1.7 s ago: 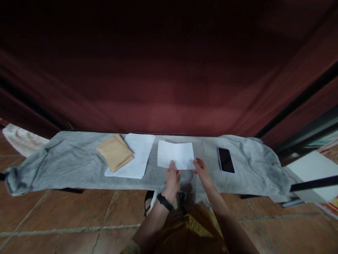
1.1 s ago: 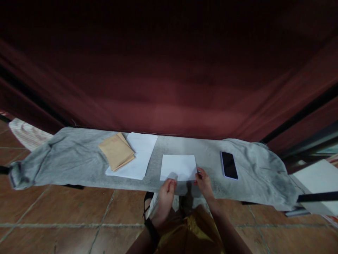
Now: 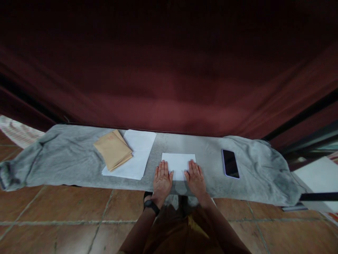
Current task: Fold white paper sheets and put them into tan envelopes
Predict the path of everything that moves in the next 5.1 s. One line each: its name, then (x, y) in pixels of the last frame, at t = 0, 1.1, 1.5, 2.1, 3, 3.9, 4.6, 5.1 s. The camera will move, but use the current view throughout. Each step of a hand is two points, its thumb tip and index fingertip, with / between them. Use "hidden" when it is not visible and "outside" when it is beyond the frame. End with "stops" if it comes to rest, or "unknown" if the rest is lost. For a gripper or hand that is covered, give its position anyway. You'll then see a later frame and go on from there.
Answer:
left hand: (170, 173)/(167, 163) (174, 164)/(174, 155) (170, 162)/(166, 154) (173, 164)/(170, 155) (175, 171)/(176, 160) (164, 170)/(160, 160) (176, 183)/(178, 170) (168, 181)/(164, 169)
right hand: (187, 173)/(188, 163) (178, 163)/(179, 155) (186, 163)/(189, 155) (189, 163)/(193, 155) (177, 167)/(178, 159) (191, 169)/(194, 160) (180, 180)/(180, 169) (191, 181)/(195, 169)

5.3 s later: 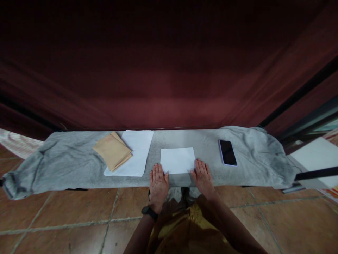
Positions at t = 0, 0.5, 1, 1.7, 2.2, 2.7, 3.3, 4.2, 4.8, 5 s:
left hand: (166, 174)/(160, 164) (177, 162)/(177, 152) (170, 157)/(167, 150) (165, 158)/(160, 151) (177, 171)/(178, 160) (177, 172)/(176, 161) (178, 173)/(176, 162) (177, 161)/(176, 153) (169, 159)/(165, 152) (167, 161)/(163, 153)
right hand: (193, 172)/(196, 161) (178, 159)/(178, 152) (182, 156)/(184, 148) (192, 157)/(195, 149) (179, 168)/(178, 159) (187, 167)/(189, 157) (179, 163)/(179, 154) (181, 161)/(180, 153) (185, 159)/(188, 151) (188, 159)/(191, 151)

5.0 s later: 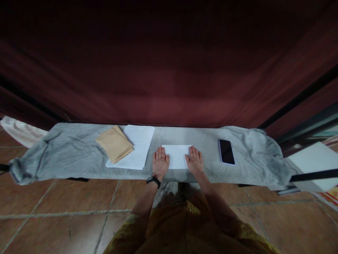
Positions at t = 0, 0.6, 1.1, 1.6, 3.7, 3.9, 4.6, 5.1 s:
left hand: (167, 156)/(163, 149) (169, 160)/(166, 151) (175, 155)/(174, 147) (169, 153)/(165, 146) (167, 159)/(165, 160) (169, 156)/(169, 156) (167, 162)/(164, 153) (176, 162)/(176, 153)
right hand: (187, 156)/(191, 148) (189, 157)/(191, 150) (177, 154)/(178, 148) (186, 152)/(189, 145) (182, 169)/(185, 157) (176, 164)/(176, 154) (194, 162)/(197, 156) (183, 161)/(181, 154)

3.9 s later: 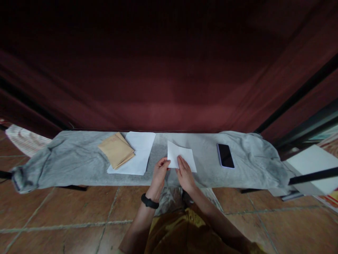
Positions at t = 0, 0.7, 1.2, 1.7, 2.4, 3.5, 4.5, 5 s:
folded white paper sheet: (180, 157) (180, 161) (179, 161) (179, 161) (179, 162) (179, 162) (179, 165) (179, 162)
left hand: (170, 160)/(170, 160) (169, 167)/(165, 157) (177, 167)/(177, 157) (178, 162)/(179, 153) (181, 173)/(184, 164) (182, 185)/(184, 173) (168, 181)/(173, 170) (170, 171)/(170, 170)
right hand: (177, 168)/(177, 158) (195, 166)/(198, 160) (184, 165)/(182, 158) (179, 158)/(178, 152) (185, 160)/(185, 153) (194, 164)/(195, 161) (190, 180)/(185, 179) (193, 167)/(191, 167)

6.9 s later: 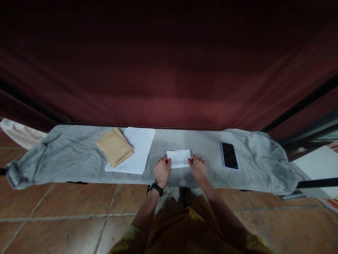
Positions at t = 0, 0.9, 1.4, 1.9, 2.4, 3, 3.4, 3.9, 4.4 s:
left hand: (169, 160)/(167, 162) (168, 159)/(165, 160) (182, 165)/(178, 156) (177, 166)/(174, 156) (183, 163)/(181, 154) (176, 162)/(172, 153) (175, 163)/(173, 154) (174, 162)/(168, 154) (174, 163)/(168, 154)
right hand: (190, 159)/(191, 160) (190, 161)/(185, 154) (189, 161)/(185, 153) (182, 165)/(181, 156) (189, 165)/(188, 155) (187, 163)/(187, 154) (179, 162)/(179, 153) (187, 161)/(188, 152) (189, 173)/(187, 164)

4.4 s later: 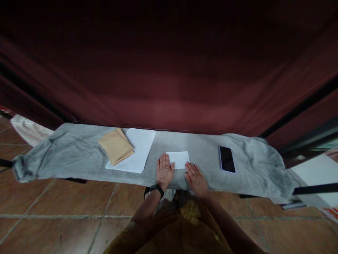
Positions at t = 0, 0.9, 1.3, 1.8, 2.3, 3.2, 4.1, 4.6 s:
left hand: (173, 163)/(167, 155) (187, 160)/(188, 153) (183, 174)/(186, 165) (177, 177)/(179, 167) (173, 177)/(171, 165) (190, 164)/(190, 155) (169, 160)/(168, 158) (173, 156)/(173, 156)
right hand: (187, 175)/(185, 166) (188, 174)/(185, 166) (189, 174)/(185, 167) (178, 173)/(175, 164) (185, 169)/(185, 160) (190, 175)/(187, 168) (189, 174)/(187, 166) (185, 166)/(182, 161)

